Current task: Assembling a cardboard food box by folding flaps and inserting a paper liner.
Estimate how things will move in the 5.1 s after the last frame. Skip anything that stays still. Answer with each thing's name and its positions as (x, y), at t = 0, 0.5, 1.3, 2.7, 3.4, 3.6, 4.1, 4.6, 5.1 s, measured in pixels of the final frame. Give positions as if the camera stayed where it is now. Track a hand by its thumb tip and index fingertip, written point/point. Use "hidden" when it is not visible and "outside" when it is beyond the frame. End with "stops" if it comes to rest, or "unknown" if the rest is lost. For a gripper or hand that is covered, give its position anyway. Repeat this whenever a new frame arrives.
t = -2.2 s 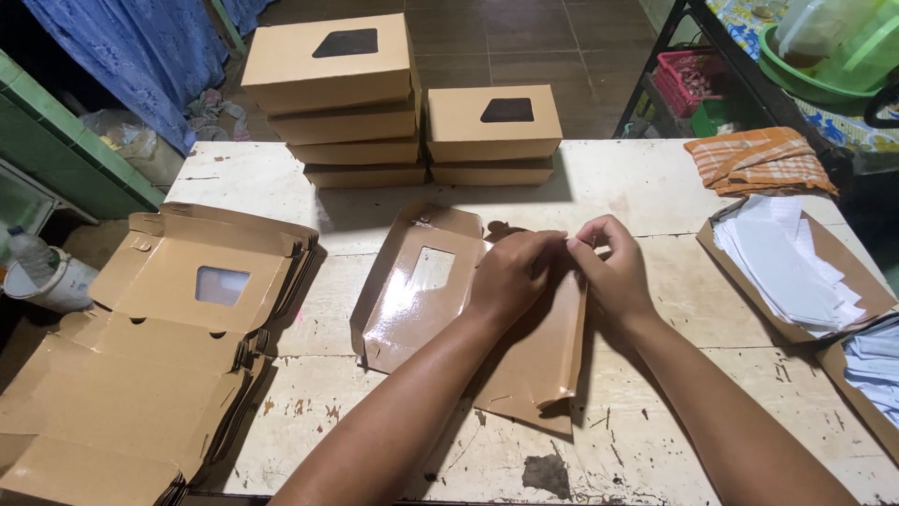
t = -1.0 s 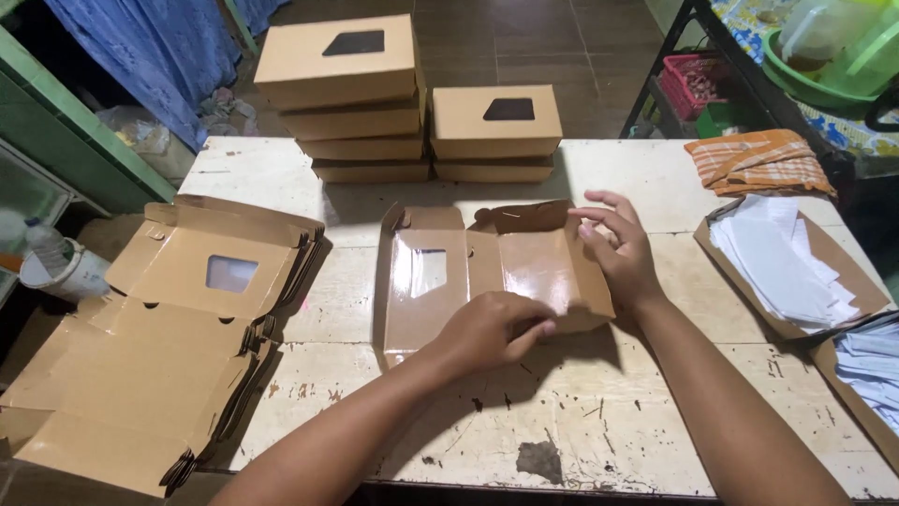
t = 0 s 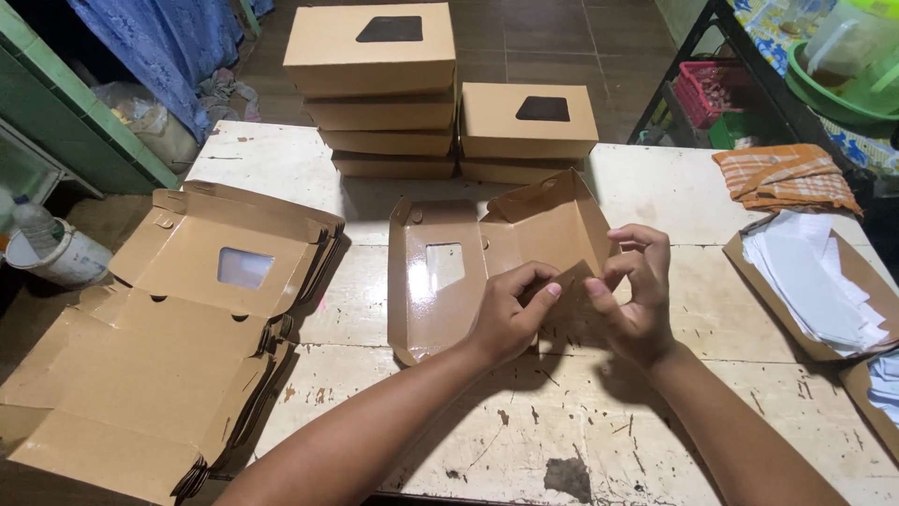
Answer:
brown cardboard food box with window: (494, 260) (496, 257) (492, 256) (497, 258) (521, 215) (500, 204) (477, 207) (612, 208) (634, 288)
left hand: (560, 285)/(566, 284) (562, 282)/(573, 281) (559, 282)/(569, 287) (564, 296)/(574, 282) (578, 368)/(564, 346) (482, 318)/(479, 315) (509, 270)/(515, 237) (539, 261)/(554, 233) (556, 277)/(556, 230)
right hand: (592, 280)/(612, 285) (569, 287)/(588, 269) (572, 297)/(572, 276) (580, 303)/(575, 264) (643, 284)/(668, 283) (632, 280)/(662, 279) (556, 321)/(555, 313) (554, 279)/(553, 289) (559, 271)/(563, 283)

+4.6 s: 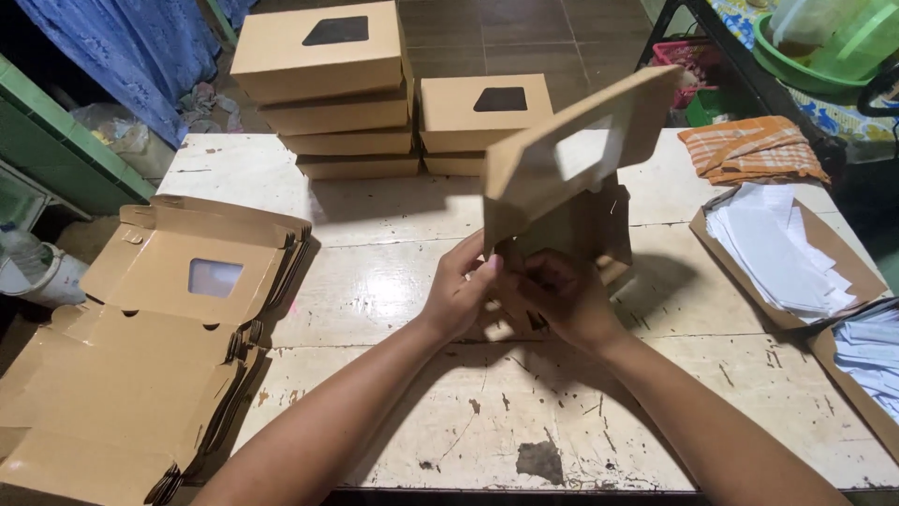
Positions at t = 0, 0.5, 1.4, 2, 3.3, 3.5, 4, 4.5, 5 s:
brown cardboard food box with window: (565, 197) (591, 274) (587, 272) (592, 272) (513, 203) (496, 202) (505, 210) (492, 202) (484, 203)
left hand: (498, 255)/(513, 226) (517, 269)/(513, 223) (506, 260)/(506, 219) (508, 262)/(500, 237) (427, 216)/(460, 221) (397, 204)/(412, 190) (433, 214)/(443, 206) (425, 197)/(430, 189) (429, 212)/(388, 210)
right hand: (515, 271)/(515, 281) (518, 263)/(523, 274) (561, 296)/(557, 297) (531, 271)/(523, 268) (620, 217)/(608, 202) (613, 206)/(589, 194) (588, 221)/(569, 219) (570, 218)/(562, 215) (567, 226)/(557, 205)

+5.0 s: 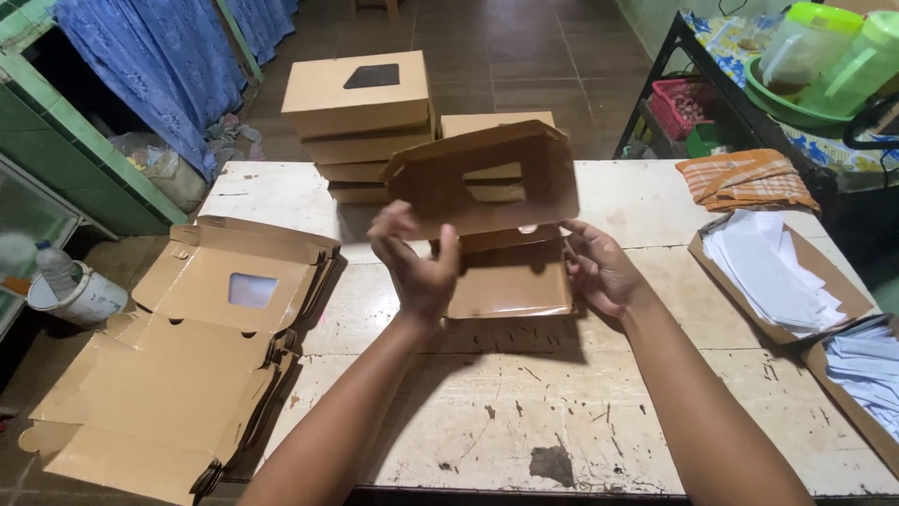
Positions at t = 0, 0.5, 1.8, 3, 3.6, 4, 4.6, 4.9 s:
brown cardboard food box with window: (494, 222) (472, 228) (473, 233) (502, 238) (477, 275) (466, 266) stops
left hand: (447, 228)/(411, 226) (540, 299)/(525, 279) (541, 300)/(528, 292) (537, 320)/(534, 309) (557, 326)/(506, 320) (517, 295)/(504, 296) (516, 291)/(513, 292) (518, 292)/(515, 292)
right hand: (570, 242)/(561, 224) (542, 277)/(532, 259) (544, 283)/(539, 262) (582, 255)/(585, 233) (546, 280)/(555, 264) (540, 286)/(546, 277) (536, 284)/(544, 284) (531, 289)/(538, 283)

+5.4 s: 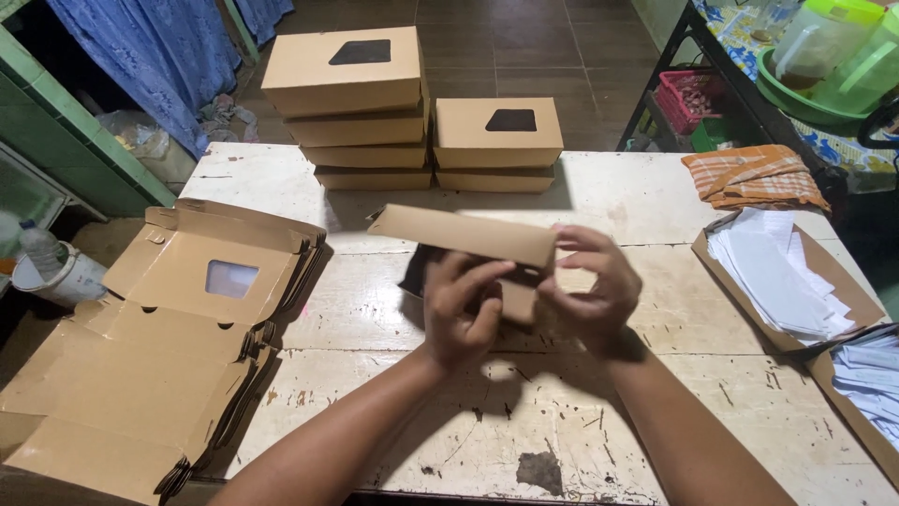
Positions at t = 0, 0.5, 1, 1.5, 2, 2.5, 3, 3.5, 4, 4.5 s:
brown cardboard food box with window: (471, 256) (558, 249) (552, 251) (579, 261) (579, 255) (577, 259) (578, 262) (578, 267) (579, 263) (560, 252)
left hand: (498, 295)/(512, 269) (454, 232)/(444, 220) (471, 245)/(474, 234) (490, 259)/(496, 249) (497, 264)/(497, 250) (501, 264)/(494, 257) (500, 262)/(497, 257) (502, 268)/(500, 257) (515, 271)/(511, 260) (513, 264)/(506, 233)
right hand: (538, 274)/(561, 267) (670, 215)/(669, 208) (560, 287)/(551, 287) (516, 268)/(528, 274) (522, 259)/(524, 265) (515, 263)/(515, 275) (517, 263)/(516, 270) (521, 263)/(519, 270) (507, 278)/(518, 271) (557, 250)/(553, 254)

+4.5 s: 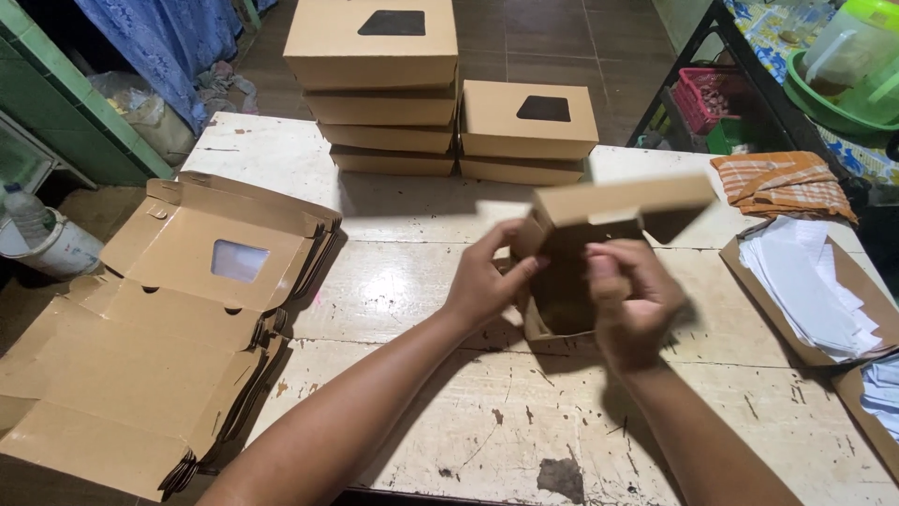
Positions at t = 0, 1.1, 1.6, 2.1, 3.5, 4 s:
brown cardboard food box with window: (597, 253) (565, 257) (558, 260) (551, 265) (559, 266) (565, 254)
white paper liner sheet: hidden hidden hidden (819, 281) (872, 207) (539, 296)
left hand: (544, 262)/(537, 230) (519, 246)/(512, 230) (510, 254)/(515, 229) (498, 270)/(512, 240) (515, 253)/(514, 229) (502, 255)/(515, 228)
right hand: (599, 252)/(591, 255) (581, 247)/(588, 233) (698, 248)/(680, 176) (826, 264)/(839, 263) (888, 222)/outside (520, 370)/(535, 331)

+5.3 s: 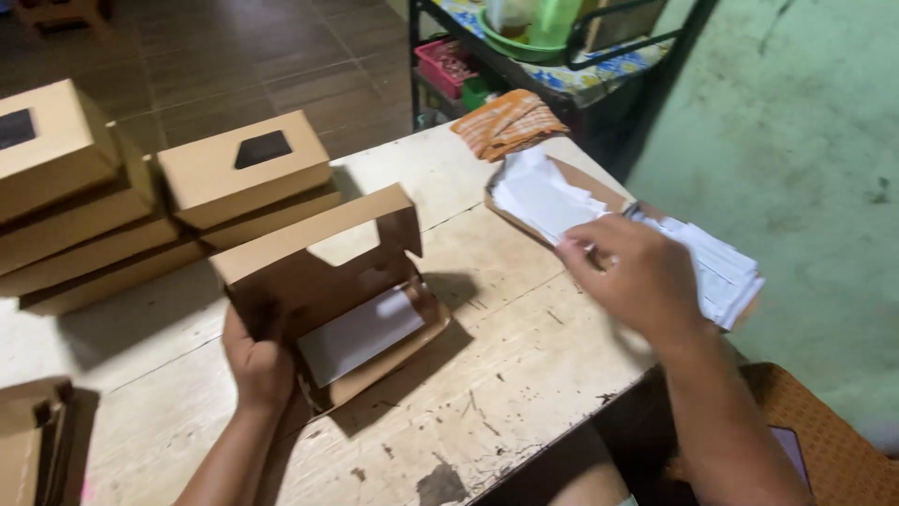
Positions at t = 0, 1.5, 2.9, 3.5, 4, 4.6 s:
brown cardboard food box with window: (337, 298) (344, 297) (333, 278) (341, 264) (345, 281) (360, 256)
small white paper slip: hidden (630, 251) (354, 294) hidden hidden hidden
left hand: (283, 306)/(280, 295) (285, 314)/(274, 282) (285, 293)/(250, 258) (331, 320)/(258, 245) (337, 345)/(307, 254) (317, 315)/(273, 253)
right hand: (567, 244)/(565, 239) (586, 222)/(587, 221) (409, 313)/(364, 215) (411, 283)/(376, 218) (369, 331)/(323, 267) (368, 306)/(337, 248)

